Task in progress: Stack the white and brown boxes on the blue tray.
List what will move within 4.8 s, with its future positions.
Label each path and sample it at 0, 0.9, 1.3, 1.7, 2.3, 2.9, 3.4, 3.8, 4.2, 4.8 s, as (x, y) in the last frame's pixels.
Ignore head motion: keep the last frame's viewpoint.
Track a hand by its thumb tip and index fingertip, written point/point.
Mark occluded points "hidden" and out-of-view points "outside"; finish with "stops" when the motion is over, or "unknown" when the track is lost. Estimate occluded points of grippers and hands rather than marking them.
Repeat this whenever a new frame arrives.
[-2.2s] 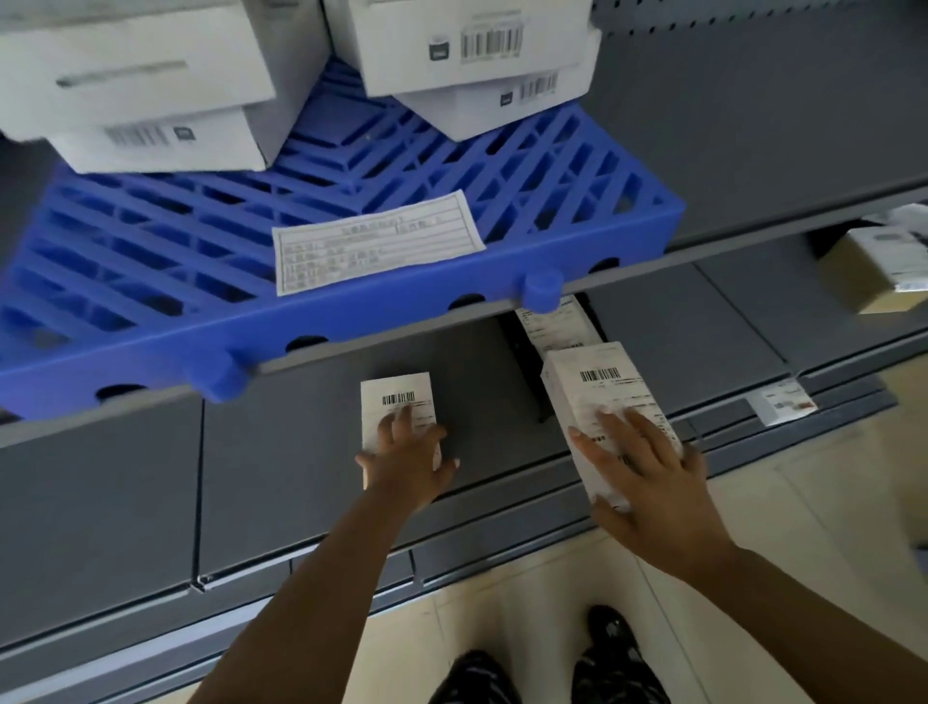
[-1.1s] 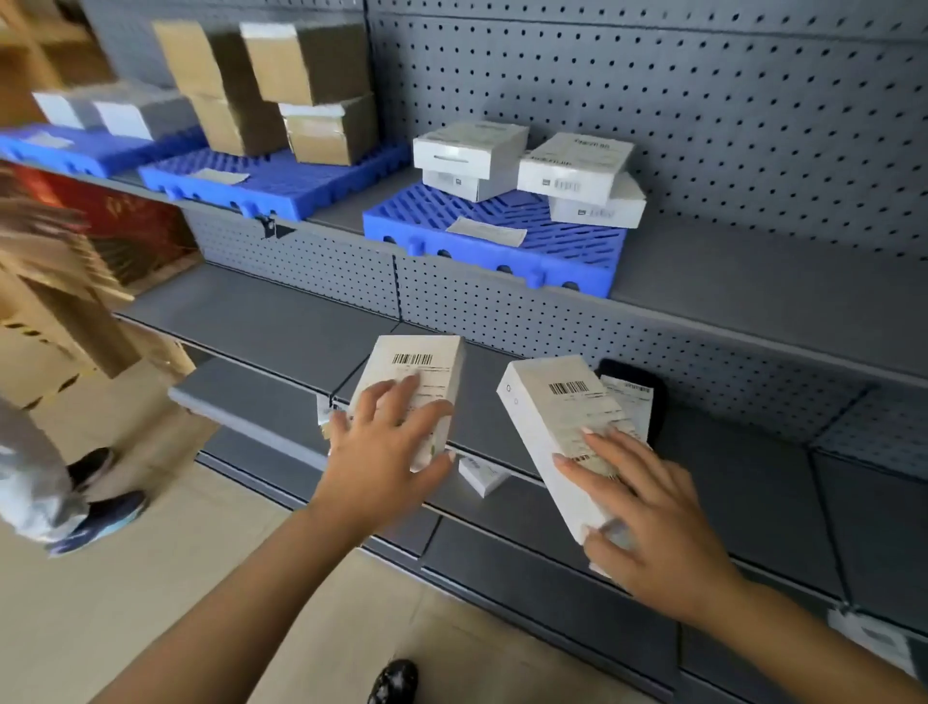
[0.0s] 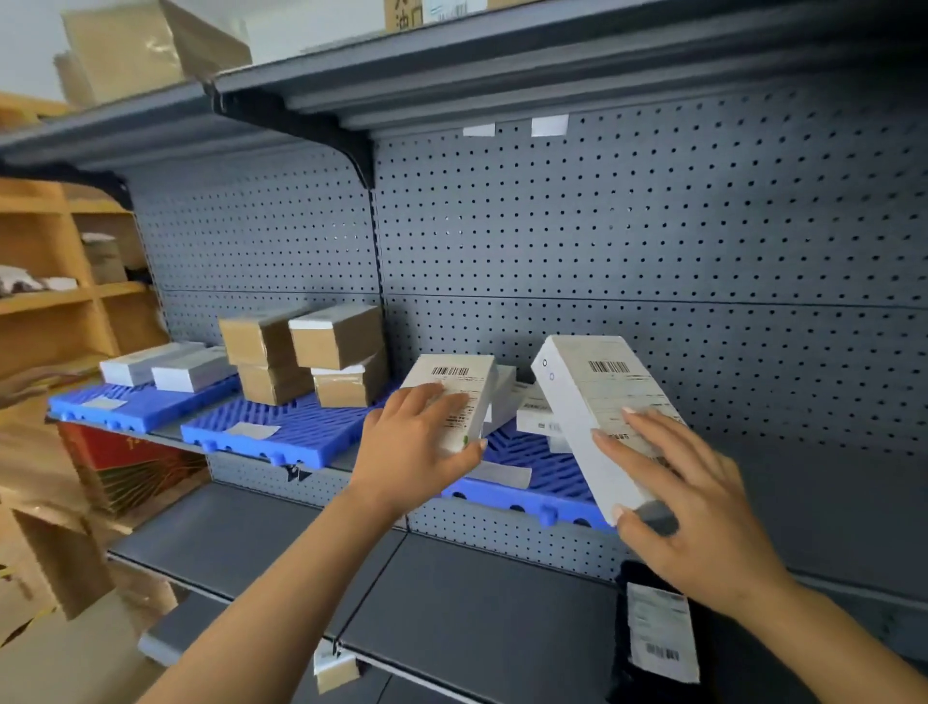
small white box with barcode label: (447, 399) (487, 372) stops
long white box with barcode label: (606, 421) (554, 364) (479, 419) (281, 451) outside (50, 370) (120, 335) (146, 339) (144, 339) (97, 331)
left hand: (481, 441)/(464, 397) (520, 420)/(505, 337) (531, 524)/(452, 398) (345, 523)/(250, 421) (65, 489)/(1, 405) (91, 426)/(59, 363) (131, 376)/(124, 332) (157, 375)/(159, 338) (163, 374)/(168, 337) (172, 377)/(199, 342)
right hand: (617, 509)/(597, 424) (569, 444)/(552, 376) (495, 512)/(467, 430) (331, 511)/(323, 435) (23, 476)/(41, 421) (86, 415)/(79, 373) (146, 369)/(145, 342) (165, 366)/(167, 343) (167, 366)/(172, 339) (179, 383)/(209, 355)

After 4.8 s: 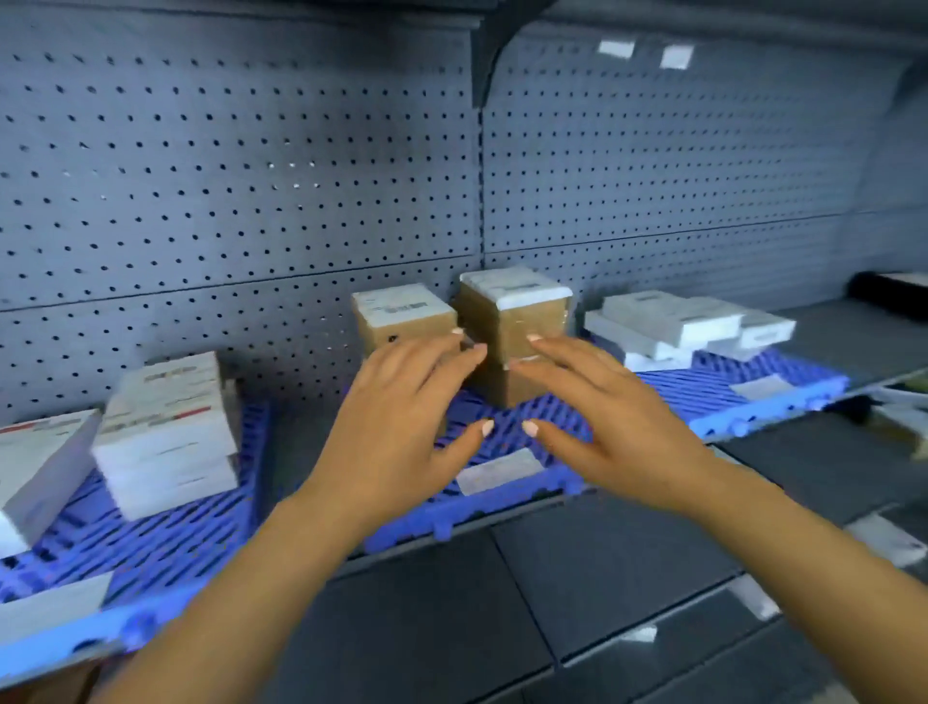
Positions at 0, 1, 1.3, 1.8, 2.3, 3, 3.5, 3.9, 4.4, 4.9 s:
left hand: (495, 421)/(485, 352) outside outside outside outside outside outside outside outside outside
right hand: (534, 421)/(520, 365) outside outside outside outside outside outside outside outside outside

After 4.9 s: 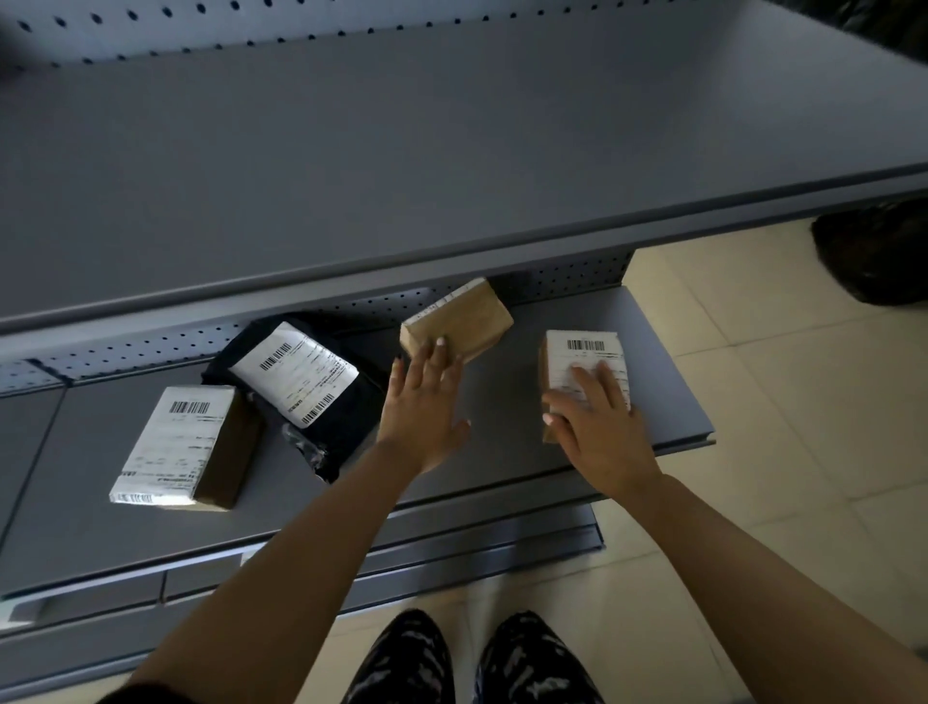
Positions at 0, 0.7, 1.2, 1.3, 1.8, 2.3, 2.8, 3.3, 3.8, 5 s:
brown box with white label: (457, 322) (502, 355) (478, 424) (456, 454) (27, 688) hidden hidden hidden hidden hidden
brown box with white label: (584, 382) (602, 388) (596, 431) (578, 449) (233, 581) outside hidden hidden hidden hidden
left hand: (471, 416)/(457, 347) (490, 404)/(480, 327) (495, 471)/(471, 388) (463, 517)/(446, 431) outside unknown
right hand: (550, 416)/(545, 401) (568, 423)/(563, 404) (569, 476)/(563, 450) (549, 506)/(542, 476) outside/(151, 669) unknown

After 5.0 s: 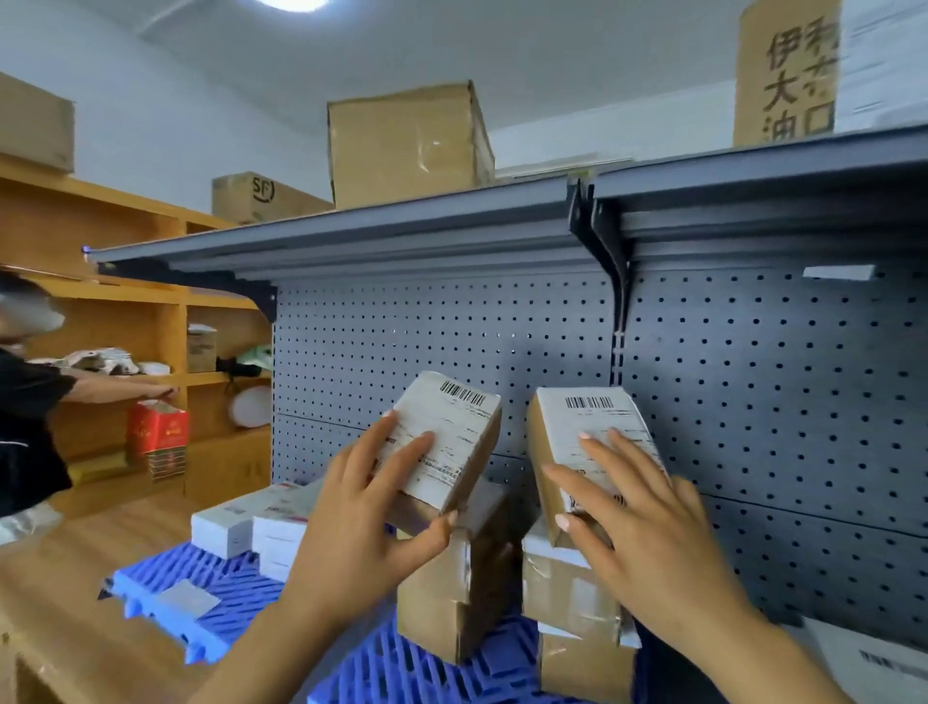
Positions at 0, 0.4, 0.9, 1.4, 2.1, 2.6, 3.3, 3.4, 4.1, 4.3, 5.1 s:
brown box with white label: (439, 450) (441, 422) (440, 444) (433, 455) hidden hidden hidden hidden hidden hidden hidden
brown box with white label: (594, 457) (590, 459) (593, 475) (595, 481) (595, 481) hidden hidden hidden hidden hidden hidden
left hand: (454, 518)/(436, 439) (452, 476)/(445, 412) (461, 469)/(454, 412) (472, 493)/(462, 433) outside unknown
right hand: (567, 514)/(553, 469) (544, 478)/(545, 450) (538, 491)/(557, 456) (543, 537)/(557, 475) unknown

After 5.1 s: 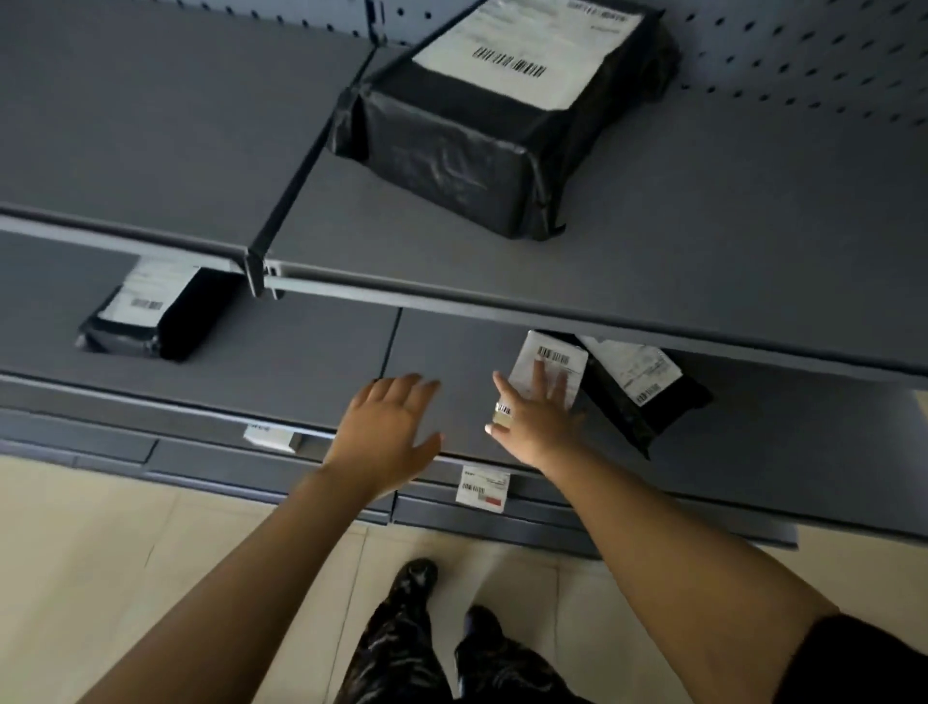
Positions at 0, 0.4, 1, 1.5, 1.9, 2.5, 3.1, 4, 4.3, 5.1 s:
brown box with white label: (542, 380) (531, 390) (588, 516) (594, 561) (593, 534) (602, 538) (605, 534) (460, 546) (330, 527) outside
white box with red-marked label: (483, 488) (483, 488) (483, 488) (483, 488) (488, 469) (484, 456) (482, 461) (310, 519) (134, 559) outside
left hand: (446, 426)/(439, 368) (435, 475)/(414, 418) (451, 554)/(449, 491) (476, 569)/(479, 515) (501, 522)/(497, 479) (515, 516)/(505, 468) (513, 515)/(514, 474) (347, 599)/(341, 549) (195, 650)/(179, 592) outside
right hand: (486, 421)/(496, 370) (500, 437)/(498, 417) (569, 617)/(561, 572) (556, 621)/(554, 587) (561, 577)/(560, 552) (574, 589)/(573, 565) (577, 576)/(577, 555) (430, 627)/(420, 594) (322, 617)/(287, 585) outside

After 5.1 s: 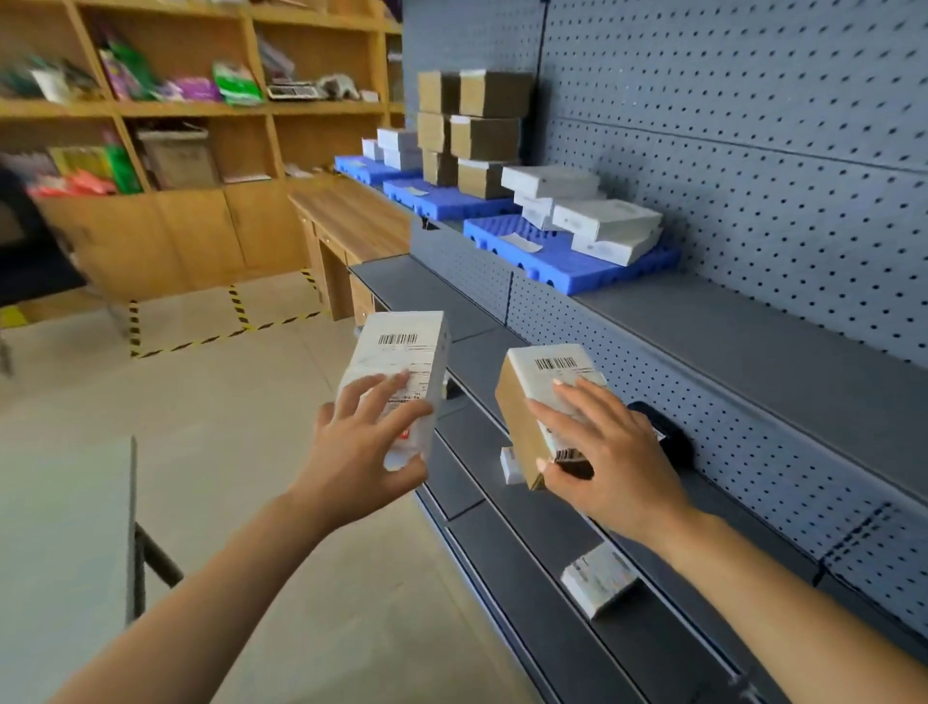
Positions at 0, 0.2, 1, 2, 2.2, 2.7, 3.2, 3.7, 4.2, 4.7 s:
brown box with white label: (552, 409) (503, 335) (443, 182) (345, 133) (333, 130) (347, 119) (370, 107) (369, 101) (356, 90) (361, 54)
white box with red-marked label: (394, 380) (360, 313) (342, 195) (288, 153) (279, 148) (317, 130) (362, 123) (380, 131) stops
left hand: (425, 462)/(432, 414) (384, 387)/(396, 342) (355, 244)/(363, 211) (290, 178)/(298, 159) (280, 171)/(287, 153) (312, 151)/(320, 133) (352, 138)/(364, 127) (367, 133)/(387, 129) (348, 115)/(358, 77) (358, 91)/(354, 43)
right hand: (544, 463)/(531, 406) (490, 386)/(484, 329) (435, 220)/(432, 182) (340, 154)/(341, 131) (328, 150)/(330, 128) (341, 139)/(342, 116) (364, 126)/(369, 103) (362, 117)/(370, 96) (347, 107)/(360, 86) (354, 79)/(368, 54)

